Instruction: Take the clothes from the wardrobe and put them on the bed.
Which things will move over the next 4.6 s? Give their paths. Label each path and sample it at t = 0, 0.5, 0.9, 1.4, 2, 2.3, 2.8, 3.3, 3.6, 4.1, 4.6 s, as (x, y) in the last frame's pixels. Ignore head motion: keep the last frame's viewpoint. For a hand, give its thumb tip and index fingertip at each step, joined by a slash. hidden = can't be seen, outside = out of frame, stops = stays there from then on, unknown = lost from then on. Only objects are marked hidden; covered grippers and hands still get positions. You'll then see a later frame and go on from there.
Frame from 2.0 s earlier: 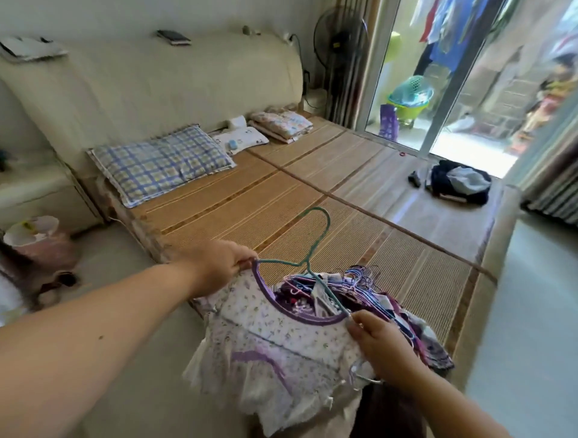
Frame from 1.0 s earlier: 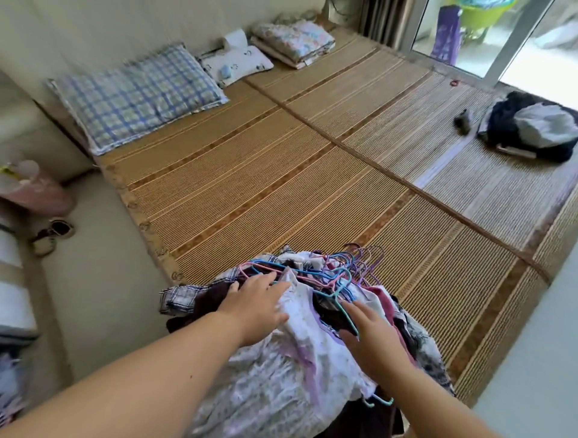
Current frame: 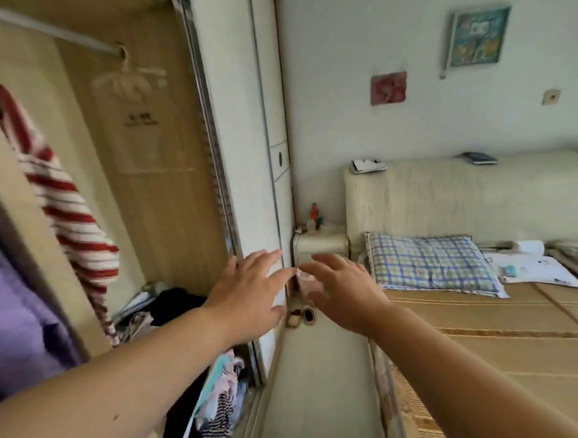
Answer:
red and white striped shirt on hanger: (72, 226) (72, 226) (72, 226) (72, 226) (82, 121) (98, 107) (196, 162) (255, 229) (278, 291) (351, 419) outside
left hand: (286, 299)/(296, 258) (164, 198)/(160, 156) (12, 66)/(6, 43) outside outside outside (134, 129)/(112, 89) (203, 190)/(207, 198) (246, 224)/(245, 230) (356, 306)/(366, 304) outside
right hand: (305, 289)/(296, 259) (173, 209)/(167, 180) (104, 142)/(88, 112) outside outside (65, 53)/(67, 65) (199, 128)/(198, 132) (273, 178)/(272, 179) (323, 226)/(323, 230) (466, 410)/(459, 407) outside

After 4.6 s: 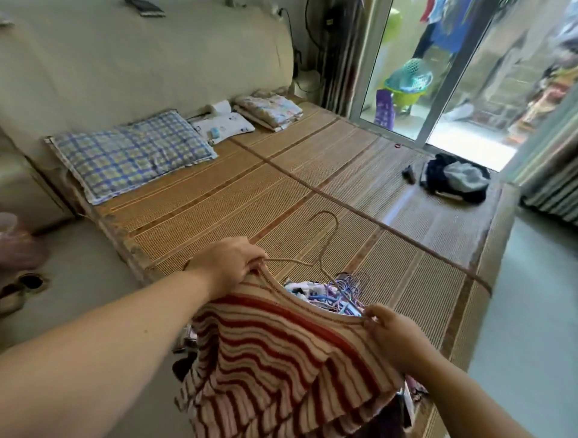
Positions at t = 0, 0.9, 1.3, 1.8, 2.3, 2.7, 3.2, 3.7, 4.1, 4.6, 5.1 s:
red and white striped shirt on hanger: (289, 370) (308, 371) (272, 349) stops
left hand: (260, 257)/(269, 255) (295, 312)/(294, 285) (203, 280)/(203, 239) outside unknown
right hand: (363, 316)/(357, 317) (342, 315)/(343, 289) (238, 269)/(227, 238) outside unknown

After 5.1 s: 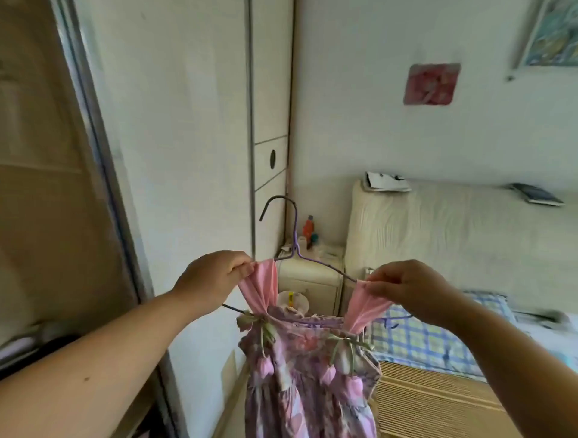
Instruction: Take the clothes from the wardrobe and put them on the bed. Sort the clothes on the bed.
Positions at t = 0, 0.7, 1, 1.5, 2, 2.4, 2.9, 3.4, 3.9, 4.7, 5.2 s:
pink floral dress on purple hanger: (309, 379) (343, 363) (361, 370) (420, 405) outside outside outside stops
left hand: (253, 263)/(249, 276) (357, 275)/(357, 280) (408, 294)/(411, 299) (469, 345)/(469, 352) (504, 404)/(495, 407) (509, 425)/(520, 429) (553, 427)/outside outside outside unknown
right hand: (359, 288)/(361, 292) (408, 334)/(403, 339) (444, 366)/(437, 371) (526, 422)/(517, 420) outside outside outside outside unknown

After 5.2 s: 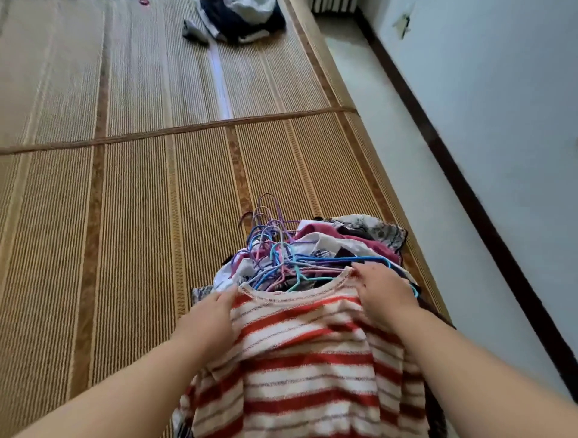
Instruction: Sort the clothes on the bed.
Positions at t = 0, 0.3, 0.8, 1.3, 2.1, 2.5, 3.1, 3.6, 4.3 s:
white floral dress with purple bow on teal hanger: (324, 340) (324, 340) (324, 340) (324, 340) (324, 340) (324, 340) (324, 340) (324, 340) (339, 388)
red and white striped shirt on hanger: (307, 370) (309, 375) (313, 422) outside outside (61, 402) (85, 382) (81, 373) (81, 373)
left hand: (243, 313)/(238, 279) (233, 303)/(232, 318) (156, 384)/(167, 408) unknown
right hand: (355, 275)/(348, 264) (366, 293)/(358, 293) (371, 361)/(396, 384) unknown

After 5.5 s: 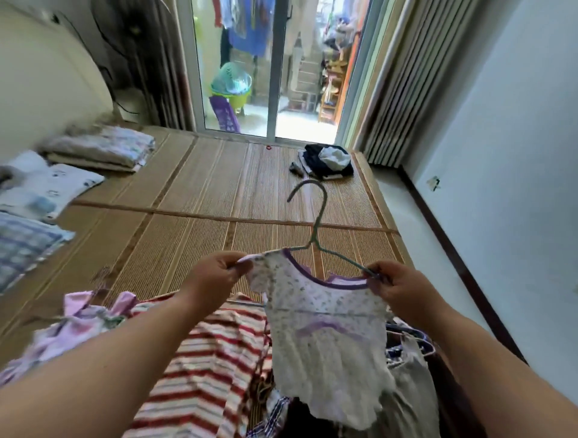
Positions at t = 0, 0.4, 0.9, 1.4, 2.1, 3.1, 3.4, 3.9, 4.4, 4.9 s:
white floral dress with purple bow on teal hanger: (327, 339) (40, 360) outside (30, 377) (74, 376) (78, 358) stops
beige tank top on pink hanger: (411, 397) (411, 397) (411, 397) (411, 397) (411, 397) (411, 397) (411, 397) (411, 397) outside outside
left hand: (251, 262)/(261, 264) outside outside outside (55, 305)/(62, 290) outside/(124, 380) outside/(248, 435) (360, 406)/(355, 376) (335, 360)/(329, 331) (336, 353)/(332, 343)
right hand: (365, 281)/(361, 279) (104, 313)/(74, 322) outside (76, 310)/(70, 311) (113, 309)/(114, 295) outside/(207, 425) outside (439, 402)/(430, 377) (409, 341)/(399, 332) (411, 352)/(402, 347)

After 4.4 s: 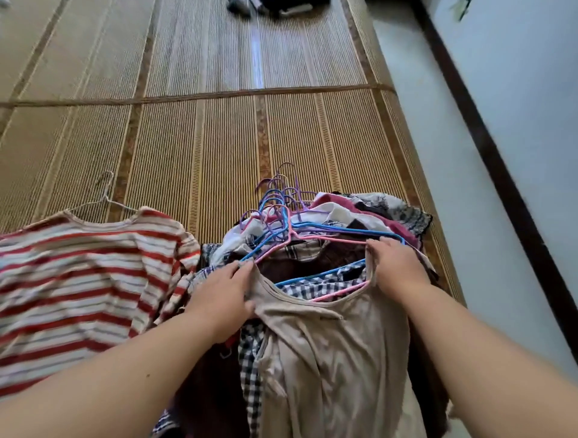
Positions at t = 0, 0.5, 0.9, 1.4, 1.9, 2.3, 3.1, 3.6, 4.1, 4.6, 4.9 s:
beige tank top on pink hanger: (330, 370) (333, 356) (332, 366) outside hidden hidden hidden outside outside outside hidden
left hand: (256, 296)/(250, 254) (255, 287)/(256, 269) (259, 279)/(260, 255) (4, 370)/(14, 369) unknown
right hand: (377, 255)/(366, 241) (378, 270)/(367, 262) (381, 271)/(384, 266) (379, 351)/(396, 358) unknown

